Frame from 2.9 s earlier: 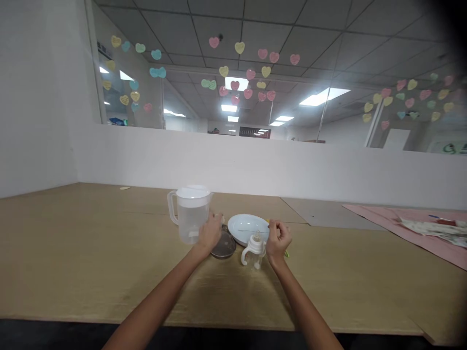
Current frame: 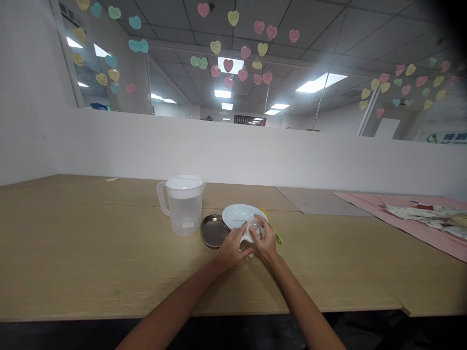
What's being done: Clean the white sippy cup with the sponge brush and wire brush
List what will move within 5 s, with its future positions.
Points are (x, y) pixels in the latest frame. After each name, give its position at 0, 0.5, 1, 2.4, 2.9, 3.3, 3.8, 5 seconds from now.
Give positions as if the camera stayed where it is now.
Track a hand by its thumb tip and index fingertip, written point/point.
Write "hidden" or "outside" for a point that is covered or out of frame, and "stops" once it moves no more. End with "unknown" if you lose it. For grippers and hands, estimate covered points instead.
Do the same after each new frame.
clear dome cap: (255, 227) (272, 226) (253, 222) (248, 221) stops
white screw collar ring: (249, 234) (253, 233) (249, 232) (249, 233) (250, 232) (251, 228) (269, 211) (259, 221)
clear silicone nipple: (253, 227) (254, 228) (250, 226) (250, 227) (251, 227) (263, 219) (277, 209) (261, 220)
right hand: (252, 229)/(255, 217) (264, 229)/(276, 216) (256, 226)/(250, 217) (261, 226)/(260, 213) (264, 228)/(263, 216) (254, 224)/(249, 226) (273, 213)/(272, 207) (256, 222)/(260, 217)

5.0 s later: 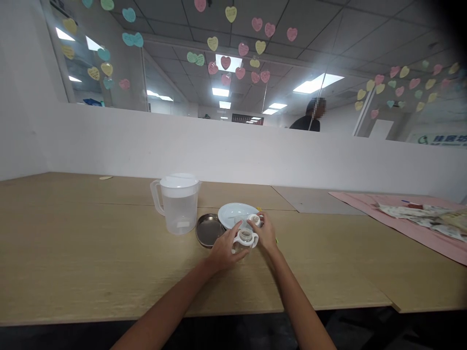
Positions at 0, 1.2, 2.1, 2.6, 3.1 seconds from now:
white screw collar ring: (254, 220) (245, 221) (235, 220) stops
clear plastic pitcher with white lid: (180, 204) (180, 204) (180, 204) (181, 204) (190, 198)
left hand: (246, 251)/(241, 222) (252, 232)/(250, 211) (230, 216)/(229, 203) (162, 177)/(161, 181) (185, 174)/(183, 177)
right hand: (251, 221)/(256, 216) (250, 216)/(248, 219) (256, 222)/(255, 218) (282, 254)/(279, 256) (284, 255)/(280, 256)

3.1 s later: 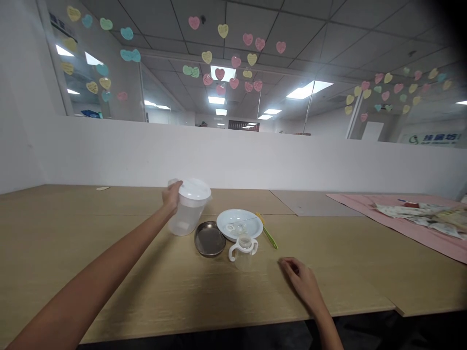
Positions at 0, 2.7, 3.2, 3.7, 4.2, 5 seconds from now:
clear plastic pitcher with white lid: (188, 206) (207, 201) (217, 213) (194, 215) (175, 216) (176, 215)
yellow sponge brush with green handle: (268, 233) (268, 233) (268, 233) (268, 233) (262, 222) (268, 220)
left hand: (183, 183)/(181, 185) (224, 193)/(215, 182) (237, 209)/(230, 195) unknown
right hand: (284, 261)/(281, 263) (277, 248)/(289, 266) (275, 261)/(283, 272) (277, 248)/(283, 258) (266, 228)/(268, 232) (275, 233)/(273, 231)

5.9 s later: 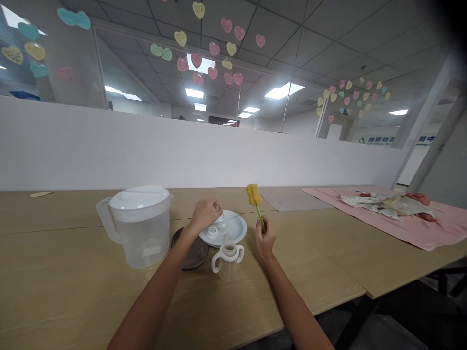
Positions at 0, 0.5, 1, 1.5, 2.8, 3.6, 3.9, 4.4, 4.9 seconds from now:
clear dome cap: (222, 227) (222, 227) (222, 227) (222, 227) (222, 227) (220, 232) (217, 217) (218, 208) (224, 212)
thin straw with white weight: (223, 213) (215, 194) (224, 199) (224, 202) (188, 237) (181, 254) stops
yellow sponge brush with green handle: (258, 206) (237, 219) (244, 213) (243, 214) (240, 214) (238, 215) (238, 215) (237, 218) (238, 220)
left hand: (220, 211)/(220, 210) (219, 198)/(214, 188) (221, 203)/(221, 193) (223, 202)/(225, 205) (192, 222)/(192, 221) (223, 235)/(221, 232) (220, 219)/(217, 211) (218, 213)/(224, 198) (226, 218)/(235, 203)
right hand: (260, 223)/(260, 218) (248, 231)/(247, 232) (253, 227)/(253, 230) (252, 228)/(250, 232) (251, 229)/(249, 229) (250, 229)/(249, 231) (250, 229)/(248, 231) (249, 230)/(248, 232) (244, 229)/(250, 236)

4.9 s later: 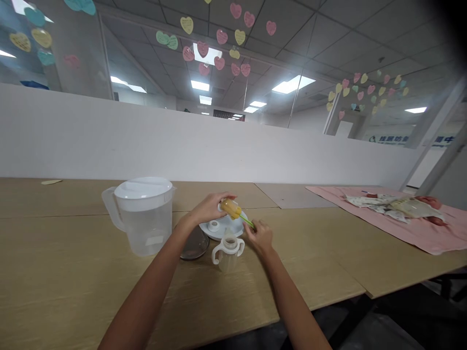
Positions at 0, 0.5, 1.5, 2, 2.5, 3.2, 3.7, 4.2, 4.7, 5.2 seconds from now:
clear dome cap: (226, 205) (227, 208) (228, 207) (223, 211) (218, 209) (200, 222) (191, 227) (190, 235) stops
yellow sponge brush with green handle: (240, 215) (242, 217) (244, 216) (237, 221) (242, 219) (252, 212) (249, 213) (249, 212) (250, 212) (245, 217)
left hand: (227, 212)/(237, 197) (228, 218)/(235, 203) (231, 218)/(235, 200) (226, 220)/(232, 203) (225, 222)/(232, 206) (198, 216)/(207, 200) (194, 228)/(200, 213) (205, 219)/(212, 214) (226, 225)/(227, 224) (223, 206)/(224, 196)
right hand: (245, 224)/(251, 231) (245, 223)/(250, 233) (248, 218)/(251, 233) (249, 221)/(250, 231) (255, 220)/(254, 228) (263, 220)/(262, 221) (260, 221)/(259, 221) (260, 221)/(259, 220) (261, 220)/(260, 221) (256, 221)/(255, 224)

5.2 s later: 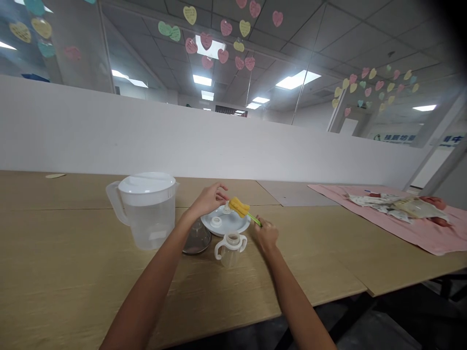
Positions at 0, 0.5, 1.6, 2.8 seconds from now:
clear silicone nipple: (225, 200) (226, 201) (220, 200) (214, 212)
yellow sponge brush with green handle: (247, 214) (246, 214) (240, 221) (246, 215)
left hand: (226, 203)/(227, 192) (225, 203)/(227, 194) (216, 197)/(221, 192) (211, 216)/(213, 217)

